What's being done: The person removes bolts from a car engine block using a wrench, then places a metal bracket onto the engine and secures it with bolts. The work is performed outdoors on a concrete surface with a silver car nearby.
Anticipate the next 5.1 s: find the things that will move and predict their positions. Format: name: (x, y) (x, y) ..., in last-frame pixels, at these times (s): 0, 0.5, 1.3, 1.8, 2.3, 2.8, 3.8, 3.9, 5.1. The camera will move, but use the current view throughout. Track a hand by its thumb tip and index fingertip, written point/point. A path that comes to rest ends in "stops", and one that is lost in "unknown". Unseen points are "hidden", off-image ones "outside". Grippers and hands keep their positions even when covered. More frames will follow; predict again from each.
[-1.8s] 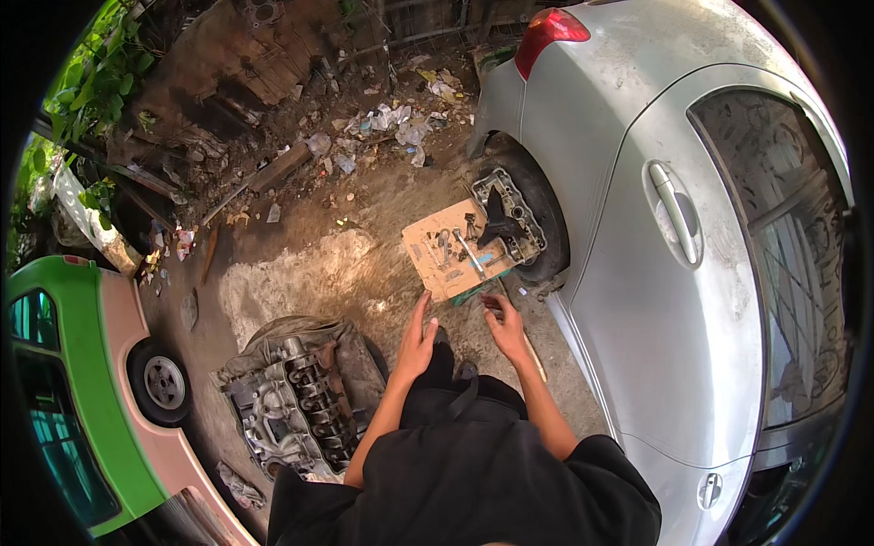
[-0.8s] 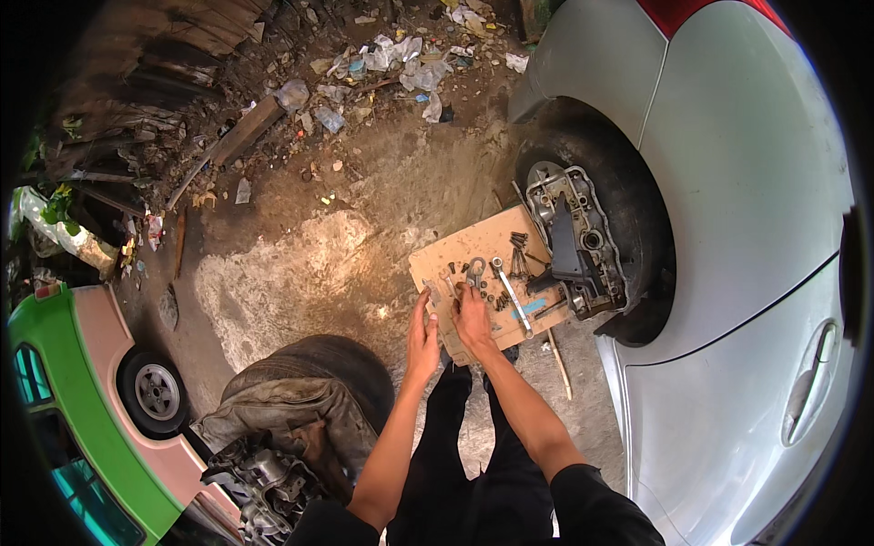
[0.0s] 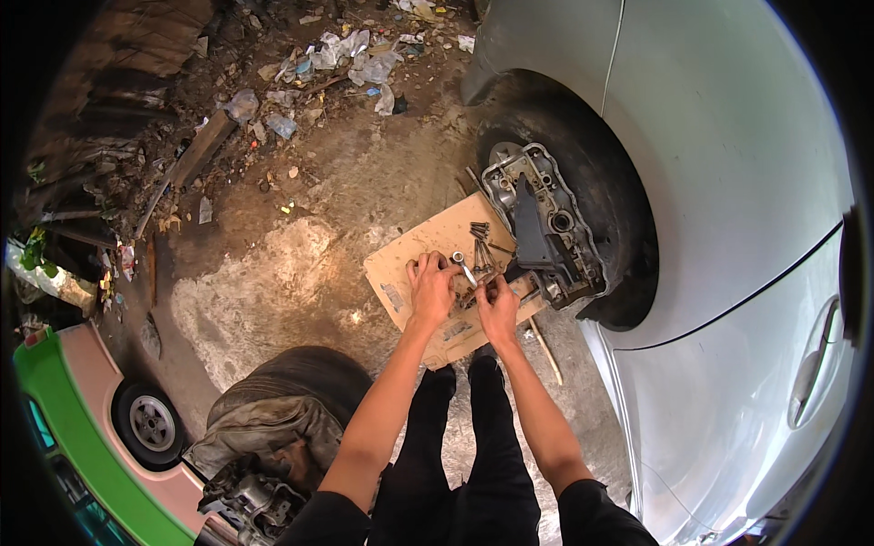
small dark metal wrench: (486, 285) (499, 289) (539, 371) (527, 509) outside outside outside outside (327, 534)
small steel bolt: (432, 265) (431, 256) (431, 381) (434, 514) outside outside outside outside (314, 526)
left hand: (445, 284)/(461, 267) (441, 275)/(452, 262) (448, 381)/(446, 372) (445, 515)/(448, 509) outside outside outside outside outside/(275, 541)
right hand: (480, 285)/(487, 289) (486, 290)/(490, 299) (527, 378)/(518, 382) (531, 514)/(522, 504) outside outside outside outside (312, 528)/(318, 525)

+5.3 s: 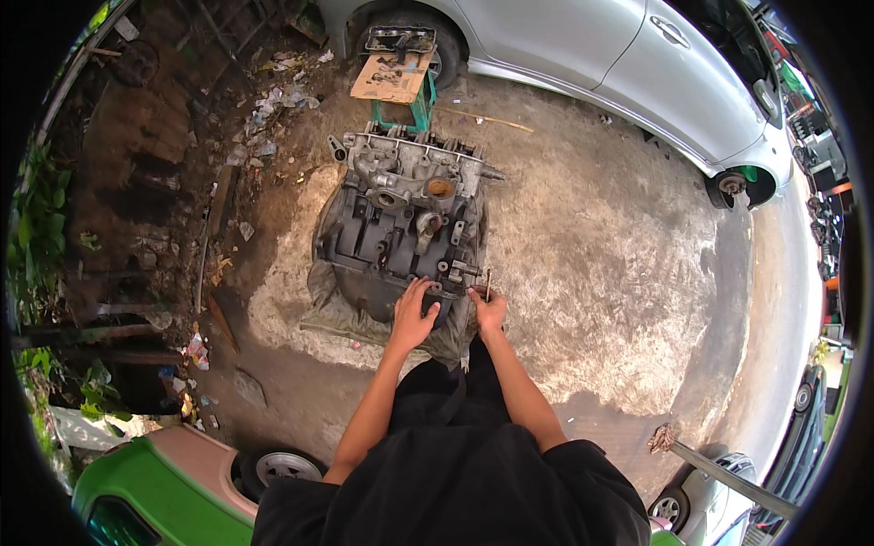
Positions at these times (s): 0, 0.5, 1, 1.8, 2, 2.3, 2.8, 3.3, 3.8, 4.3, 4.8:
small dark metal wrench: (489, 285) (488, 285) (489, 286) (474, 281) (472, 279) (472, 281) (472, 276) (484, 296) (479, 282) (467, 301) (478, 272)
right hand: (470, 291)/(474, 288) (469, 289)/(472, 287) (469, 290)/(473, 286) (457, 290)/(460, 287) (455, 290)/(460, 288) (456, 287)/(460, 286) (459, 284)/(461, 284) (483, 305)/(476, 302) (478, 289)/(477, 292) (460, 305)/(461, 298) (471, 266)/(474, 273)

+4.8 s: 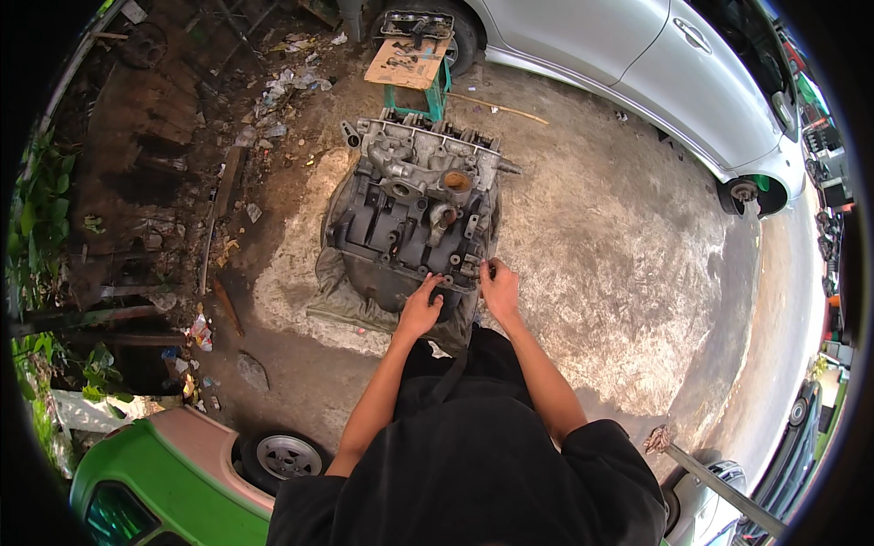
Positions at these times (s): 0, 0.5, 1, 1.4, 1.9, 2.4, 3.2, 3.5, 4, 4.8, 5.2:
small dark metal wrench: (489, 266) (488, 255) (499, 267) (496, 284) (508, 283) (516, 272) (481, 291) (474, 298) (480, 287) (491, 260) (498, 266)
right hand: (482, 260)/(485, 267) (480, 247)/(481, 250) (505, 260)/(503, 261) (507, 265)/(499, 265) (506, 277)/(499, 257) (506, 272)/(500, 272) (471, 293)/(479, 288) (468, 296)/(476, 291) (472, 288)/(480, 283) (483, 264)/(485, 267) (498, 257)/(495, 265)

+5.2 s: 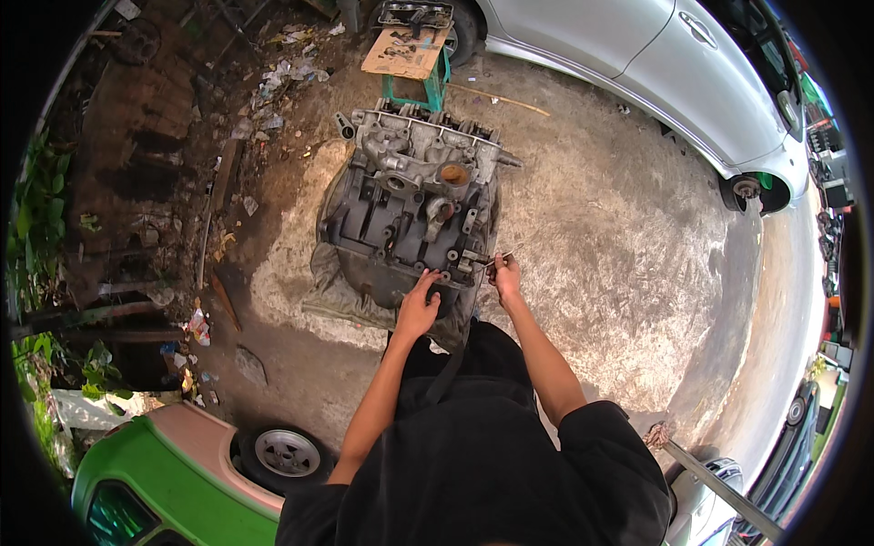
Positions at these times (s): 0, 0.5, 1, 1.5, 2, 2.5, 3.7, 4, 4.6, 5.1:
small dark metal wrench: (497, 261) (489, 287) (480, 292) (477, 289) (475, 281) (482, 266) (478, 285) (483, 265) (498, 271) (493, 279)
right hand: (497, 252)/(494, 260) (479, 286)/(481, 282) (472, 292)/(477, 285) (471, 292)/(476, 284) (471, 290)/(474, 281) (483, 256)/(480, 262) (473, 288)/(476, 280) (478, 270)/(482, 266) (501, 264)/(496, 270) (485, 281)/(488, 278)

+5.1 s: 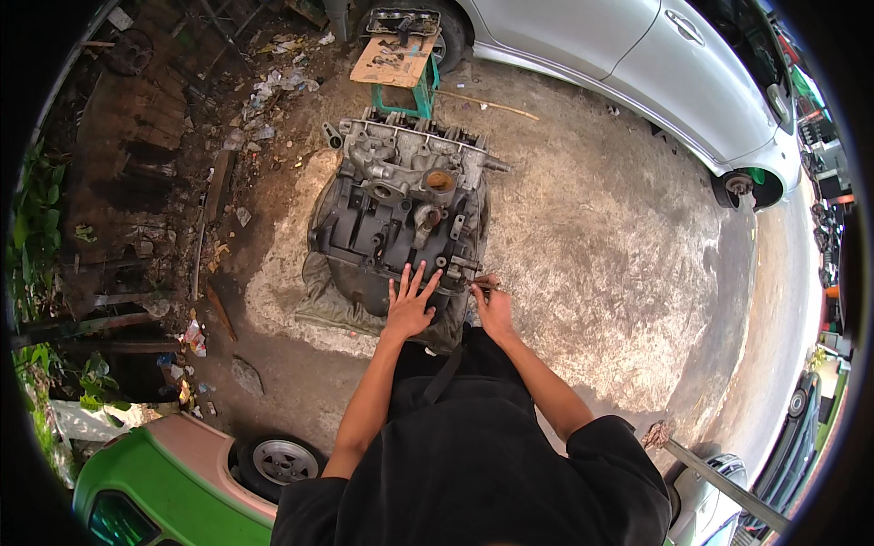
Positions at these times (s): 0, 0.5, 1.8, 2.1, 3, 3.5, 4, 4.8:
small dark metal wrench: (483, 284) (474, 287) (476, 265) (489, 270) (477, 284) (467, 278) (473, 275) (479, 280)
right hand: (475, 286)/(478, 283) (468, 289)/(471, 284) (473, 263)/(471, 269) (485, 263)/(482, 271) (468, 286)/(472, 281) (463, 284)/(469, 281) (474, 266)/(470, 276) (469, 284)/(474, 280)

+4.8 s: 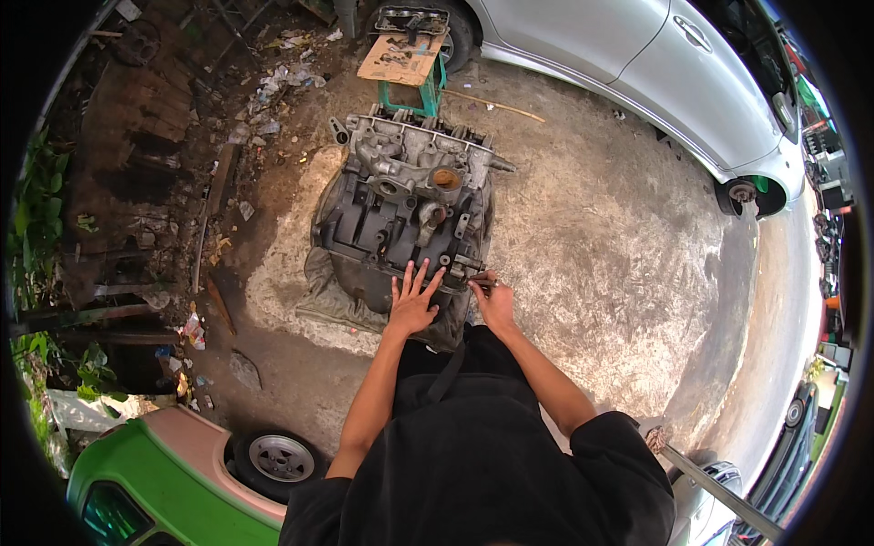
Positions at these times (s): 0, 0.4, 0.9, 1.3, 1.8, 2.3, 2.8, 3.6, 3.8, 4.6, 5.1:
small dark metal wrench: (482, 280) (474, 282) (483, 264) (490, 268) (494, 270) (485, 277) (480, 281) (471, 292) (468, 293) (479, 272) (493, 281)
right hand: (471, 284)/(477, 280) (465, 288)/(471, 282) (473, 270)/(475, 270) (487, 261)/(484, 270) (486, 273)/(484, 271) (478, 280)/(478, 278) (474, 281)/(474, 278) (463, 296)/(467, 287) (462, 301)/(464, 291) (494, 256)/(485, 267) (498, 278)/(490, 278)

